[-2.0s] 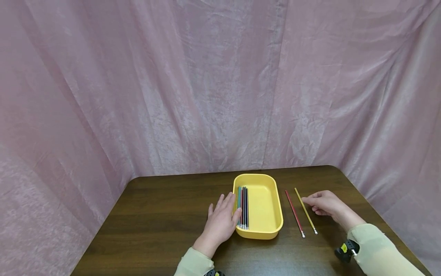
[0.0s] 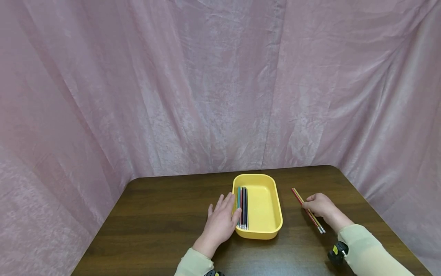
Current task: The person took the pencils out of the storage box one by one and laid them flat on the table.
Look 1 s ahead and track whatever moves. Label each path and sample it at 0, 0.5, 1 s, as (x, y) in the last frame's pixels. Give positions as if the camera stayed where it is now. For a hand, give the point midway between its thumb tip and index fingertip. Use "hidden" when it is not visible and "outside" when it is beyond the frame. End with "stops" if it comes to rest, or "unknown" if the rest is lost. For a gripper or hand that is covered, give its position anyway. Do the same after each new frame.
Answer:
right hand: (302, 204) (299, 193) unknown

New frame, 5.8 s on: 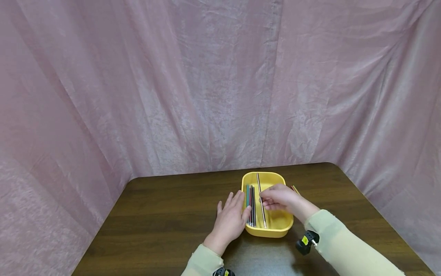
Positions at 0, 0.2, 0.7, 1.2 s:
black and white striped pencil: (262, 200) (265, 198) (279, 193) hidden
right hand: (257, 197) (260, 194) (272, 189) unknown

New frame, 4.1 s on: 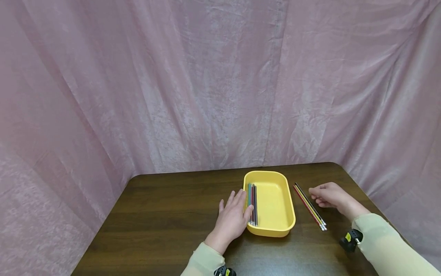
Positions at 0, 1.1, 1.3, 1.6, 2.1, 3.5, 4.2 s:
right hand: (307, 192) (276, 187) (272, 188) (265, 191) (260, 193) (256, 201) (252, 203)

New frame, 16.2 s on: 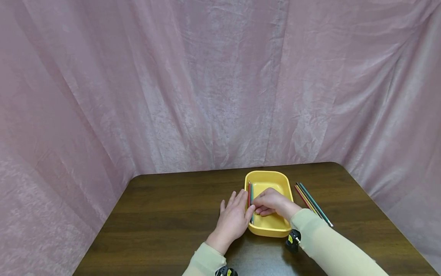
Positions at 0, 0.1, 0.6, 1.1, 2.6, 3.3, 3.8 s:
blue-green striped pencil: (252, 203) (252, 203) (252, 203) (252, 203) (257, 199) (266, 191) (277, 190)
right hand: (250, 205) (250, 205) (249, 205) (250, 205) (254, 199) (262, 191) (272, 189)

